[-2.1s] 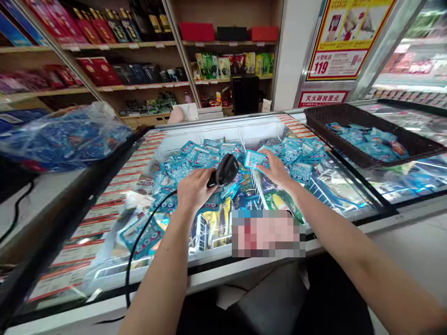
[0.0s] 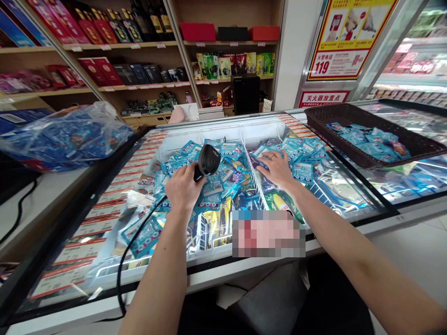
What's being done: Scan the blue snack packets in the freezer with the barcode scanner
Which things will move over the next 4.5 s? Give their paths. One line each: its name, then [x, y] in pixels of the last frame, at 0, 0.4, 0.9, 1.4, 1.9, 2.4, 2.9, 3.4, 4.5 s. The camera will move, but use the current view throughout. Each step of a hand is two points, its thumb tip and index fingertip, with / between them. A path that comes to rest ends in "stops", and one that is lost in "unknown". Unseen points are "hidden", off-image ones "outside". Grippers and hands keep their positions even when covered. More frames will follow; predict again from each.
black corded barcode scanner: [207, 161] [199, 160] [183, 158] [170, 158] [178, 159] [182, 162] [189, 160] [210, 163] [235, 166]
blue snack packet: [264, 158] [271, 149] hidden hidden hidden hidden hidden hidden hidden
blue snack packet: hidden hidden hidden hidden [211, 150] [223, 158] [247, 166] [258, 164] [260, 159]
left hand: [204, 175]/[198, 166] [198, 173]/[190, 165] [184, 172]/[175, 165] [171, 172]/[163, 165] [177, 174]/[169, 167] [180, 175]/[174, 168] [187, 174]/[181, 165] [203, 178]/[200, 165] [224, 178]/[225, 167]
right hand: [262, 164]/[260, 157] [271, 161]/[267, 154] [250, 162]/[248, 153] unknown

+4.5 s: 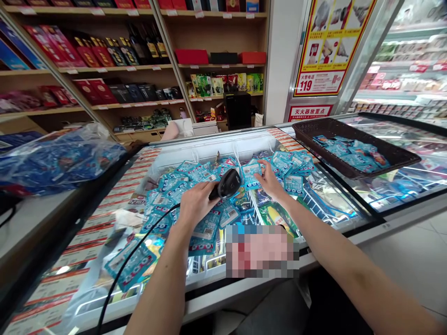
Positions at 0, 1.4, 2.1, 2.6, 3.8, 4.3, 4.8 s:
black corded barcode scanner: [228, 183] [231, 185] [224, 182] [208, 176] [206, 177] [212, 178] [220, 180]
blue snack packet: [253, 175] [251, 174] [256, 170] [271, 167] hidden hidden hidden
blue snack packet: hidden hidden hidden hidden [235, 185] [242, 189] [250, 170]
left hand: [217, 196]/[219, 185] [221, 198]/[221, 187] [215, 195]/[215, 183] [204, 189]/[198, 181] [202, 191]/[197, 182] [206, 192]/[202, 182] [212, 195]/[210, 183]
right hand: [256, 174]/[257, 161] [257, 180]/[254, 171] [262, 176]/[259, 165] [268, 173]/[265, 170] [240, 189]/[235, 181] [241, 193]/[241, 175] [254, 170]/[258, 173]

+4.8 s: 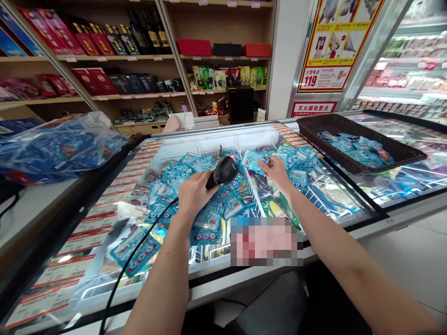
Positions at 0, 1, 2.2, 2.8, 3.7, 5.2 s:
black corded barcode scanner: [224, 171] [229, 174] [225, 171] [218, 169] [205, 174] [224, 182]
blue snack packet: [254, 162] [253, 162] [276, 155] [272, 160] hidden hidden
blue snack packet: hidden hidden hidden hidden [240, 188] [252, 168]
left hand: [216, 185]/[214, 174] [220, 187]/[219, 176] [217, 185]/[215, 173] [211, 184]/[208, 172] [199, 188]/[194, 178] [215, 194]/[213, 183]
right hand: [259, 162]/[263, 165] [257, 164]/[260, 162] [275, 156]/[284, 149] [262, 164]/[263, 160] [242, 201]/[240, 196] [258, 164]/[262, 161]

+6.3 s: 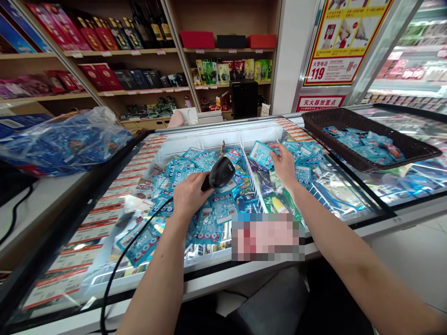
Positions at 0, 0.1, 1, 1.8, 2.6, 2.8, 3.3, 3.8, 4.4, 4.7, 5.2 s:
black corded barcode scanner: [221, 173] [217, 171] [207, 167] [206, 167] [207, 167] [208, 167] [219, 172] [225, 175] [228, 177] [228, 177] [220, 172]
blue snack packet: [226, 210] [226, 210] [226, 210] [234, 203] [244, 193] [247, 178] [258, 161] [257, 161] [256, 161] [256, 161] [263, 162]
left hand: [213, 186]/[210, 174] [210, 185]/[206, 173] [204, 180]/[197, 171] [204, 181]/[197, 173] [204, 181]/[197, 172] [204, 181]/[197, 172] [212, 186]/[209, 174] [217, 188]/[214, 176] [220, 189]/[217, 178] [220, 189]/[218, 178] [212, 185]/[209, 174]
right hand: [272, 153]/[270, 148] [278, 150]/[275, 146] [256, 167]/[251, 164] [243, 196]/[242, 195] [247, 191]/[248, 178] [249, 177]/[252, 169] [260, 161]/[264, 157] [260, 162]/[265, 156] [259, 162]/[264, 156] [259, 163]/[264, 157] [267, 162]/[266, 152]

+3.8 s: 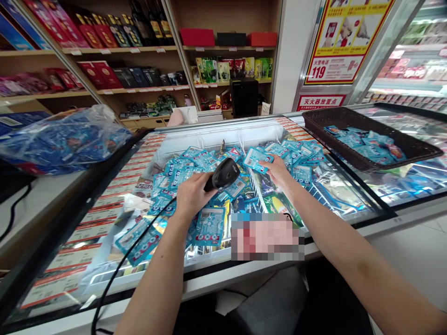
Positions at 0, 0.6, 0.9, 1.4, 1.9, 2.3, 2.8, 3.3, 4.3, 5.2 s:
black corded barcode scanner: [224, 174] [227, 176] [227, 176] [220, 171] [216, 168] [213, 168] [206, 165] [206, 164] [218, 171] [225, 176]
blue snack packet: [235, 188] [235, 188] [235, 188] [235, 188] [235, 188] [235, 188] [235, 188] [240, 192] [250, 160] hidden
left hand: [217, 187]/[214, 175] [219, 188]/[217, 177] [219, 188]/[218, 177] [212, 184]/[209, 173] [208, 184]/[204, 172] [207, 182]/[202, 171] [202, 180]/[195, 170] [202, 180]/[196, 170] [210, 185]/[207, 173] [217, 188]/[214, 177]
right hand: [260, 161]/[265, 155] [259, 161]/[264, 156] [260, 162]/[264, 156] [267, 161]/[266, 152] [263, 164]/[262, 157] [262, 167]/[261, 160] [246, 184]/[235, 181] [245, 193]/[239, 183] [259, 158]/[265, 155] unknown

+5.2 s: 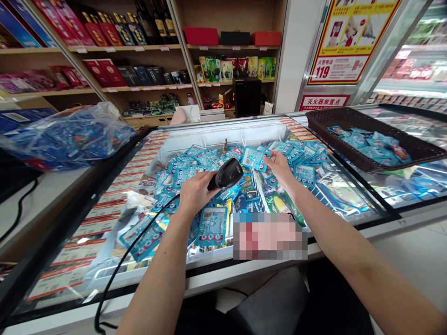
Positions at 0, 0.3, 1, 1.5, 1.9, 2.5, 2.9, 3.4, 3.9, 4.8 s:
black corded barcode scanner: [228, 174] [228, 174] [222, 168] [206, 161] [203, 161] [199, 159] [197, 159] [198, 159] [200, 160] [224, 167]
blue snack packet: hidden hidden hidden hidden hidden [223, 169] [223, 169] [226, 172] [227, 172] [266, 158]
left hand: [220, 186]/[217, 175] [220, 186]/[218, 175] [214, 182]/[210, 171] [203, 176]/[196, 165] [200, 175]/[192, 165] [196, 175]/[189, 166] [195, 175]/[187, 166] [196, 175]/[189, 167] [198, 176]/[190, 167] [216, 181]/[213, 170]

